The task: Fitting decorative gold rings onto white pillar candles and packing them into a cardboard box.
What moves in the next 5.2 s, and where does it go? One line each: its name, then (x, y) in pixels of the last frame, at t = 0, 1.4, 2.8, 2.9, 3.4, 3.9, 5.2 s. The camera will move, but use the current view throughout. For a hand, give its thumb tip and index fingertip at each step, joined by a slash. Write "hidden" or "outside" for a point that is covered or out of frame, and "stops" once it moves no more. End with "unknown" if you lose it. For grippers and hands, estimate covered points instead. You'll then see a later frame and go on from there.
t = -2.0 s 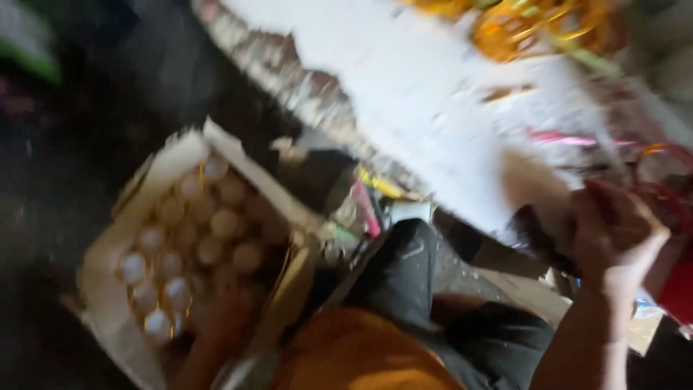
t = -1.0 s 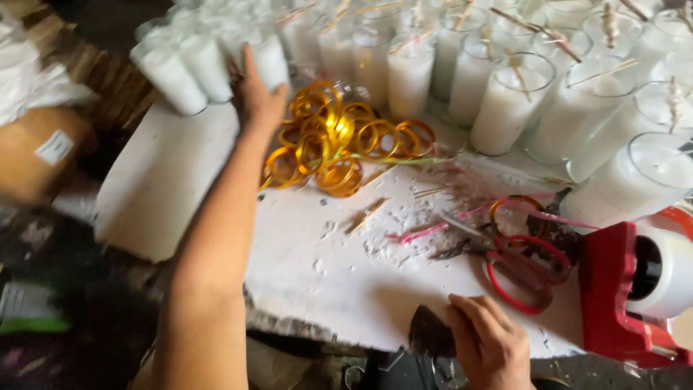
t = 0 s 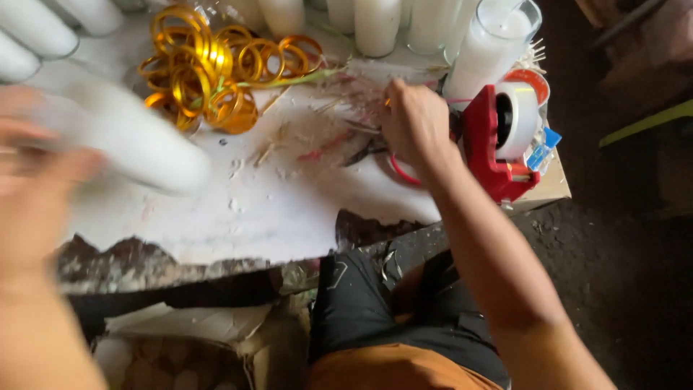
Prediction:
white candle in glass: (132, 135) (330, 260) (322, 247) (303, 228) (309, 225) (324, 263) (374, 197)
gold ring: (394, 108) (392, 191) (383, 161) (373, 201) (412, 177) (389, 166) (384, 164)
left hand: (123, 162)/(71, 143) (302, 270)/(328, 251) (306, 268)/(326, 245) (281, 245)/(310, 220) (259, 224)/(318, 208) (278, 269)/(351, 261) (401, 223)/(354, 147)
right hand: (384, 105)/(393, 109) (415, 206)/(410, 173) (368, 212)/(405, 147) (364, 257)/(398, 188) (391, 235)/(408, 215) (385, 208)/(424, 152) (387, 138)/(377, 130)

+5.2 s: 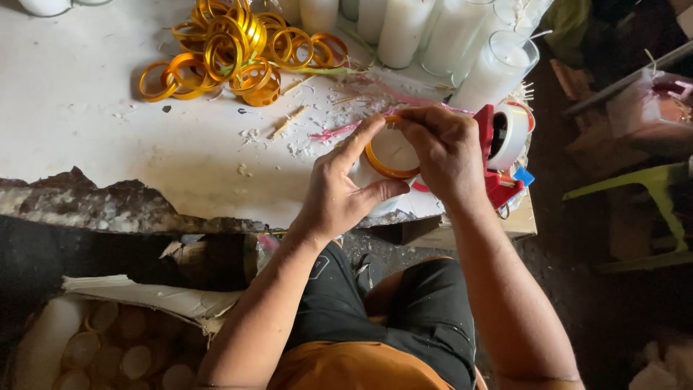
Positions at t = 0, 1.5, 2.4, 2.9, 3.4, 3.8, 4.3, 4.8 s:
white candle in glass: (381, 173) (397, 168) stops
gold ring: (394, 147) (405, 145) (411, 145) stops
left hand: (407, 191)/(379, 117) (412, 180)/(382, 117) (423, 179)/(383, 120) (424, 180)/(383, 121) (494, 256)/(482, 242) (490, 181)/(514, 199) (508, 192)/(515, 202) (485, 219)/(497, 221)
right hand: (406, 118)/(397, 111) (434, 166)/(446, 133) (439, 161)/(449, 129) (440, 164)/(450, 133) (533, 175)/(546, 155) (549, 244)/(597, 214) (493, 331)/(514, 313) (524, 299)/(546, 270)

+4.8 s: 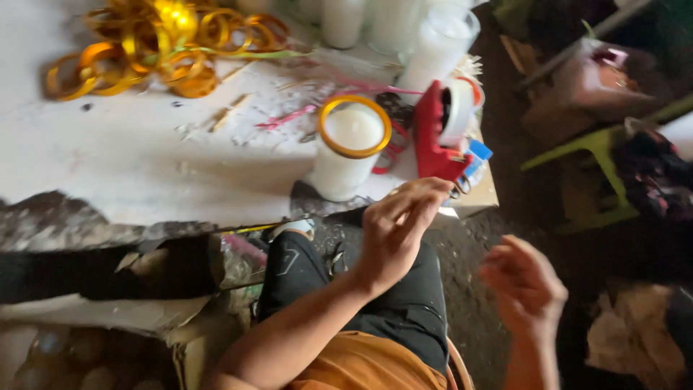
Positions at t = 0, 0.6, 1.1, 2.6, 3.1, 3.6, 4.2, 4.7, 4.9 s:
white candle in glass: (348, 151) (348, 151) (353, 144) (333, 159) (327, 162) (325, 139) (326, 140) (330, 136) (331, 135)
gold ring: (354, 126) (354, 126) (356, 124) (337, 140) (330, 146) (328, 119) (328, 118) (334, 115) (333, 114)
left hand: (431, 196)/(444, 197) (295, 133)/(303, 126) (337, 169)/(312, 100) (351, 182)/(341, 93) (336, 186)/(349, 97) (347, 185)/(305, 88) (353, 161)/(317, 84) (355, 155)/(315, 80) (358, 153)/(315, 81)
right hand: (481, 270)/(499, 240) (430, 199)/(440, 198) (425, 207)/(435, 198) (390, 180)/(399, 175) (367, 144)/(395, 115) (366, 134)/(365, 116) (363, 107)/(355, 92) (340, 147)/(362, 87) (342, 146)/(362, 83)

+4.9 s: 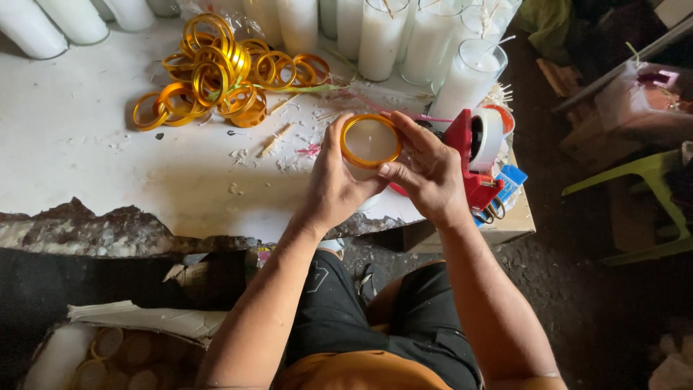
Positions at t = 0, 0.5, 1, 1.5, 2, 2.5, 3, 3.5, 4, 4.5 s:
left hand: (392, 176)/(355, 113) (398, 175)/(355, 114) (369, 191)/(329, 116) (491, 244)/(491, 245) (481, 189)/(502, 204) (460, 204)/(473, 206) (327, 156)/(326, 146) (348, 169)/(334, 121) (395, 179)/(342, 122) (367, 202)/(349, 112)
right hand: (378, 170)/(397, 114) (377, 171)/(400, 117) (495, 198)/(513, 175) (496, 169)/(510, 148) (536, 353)/(548, 339) (494, 289)/(508, 265) (450, 210)/(458, 208) (441, 220)/(440, 211) (449, 202)/(451, 211) (384, 174)/(383, 152)

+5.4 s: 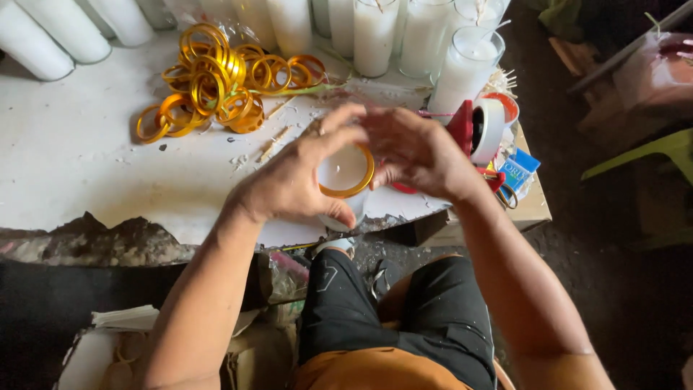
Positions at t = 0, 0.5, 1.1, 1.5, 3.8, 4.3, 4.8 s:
white candle in glass: (342, 181) (343, 166) (342, 162) (282, 212) outside outside outside
gold ring: (343, 168) (341, 149) (340, 145) (265, 208) hidden hidden outside
left hand: (353, 226)/(364, 134) (361, 186)/(318, 119) (365, 189)/(318, 114) (308, 241)/(219, 190) (213, 372)/outside (186, 389)/outside outside/(234, 381)
right hand: (371, 178)/(378, 135) (376, 128)/(365, 115) (398, 135)/(380, 116) (328, 172)/(327, 174) unknown

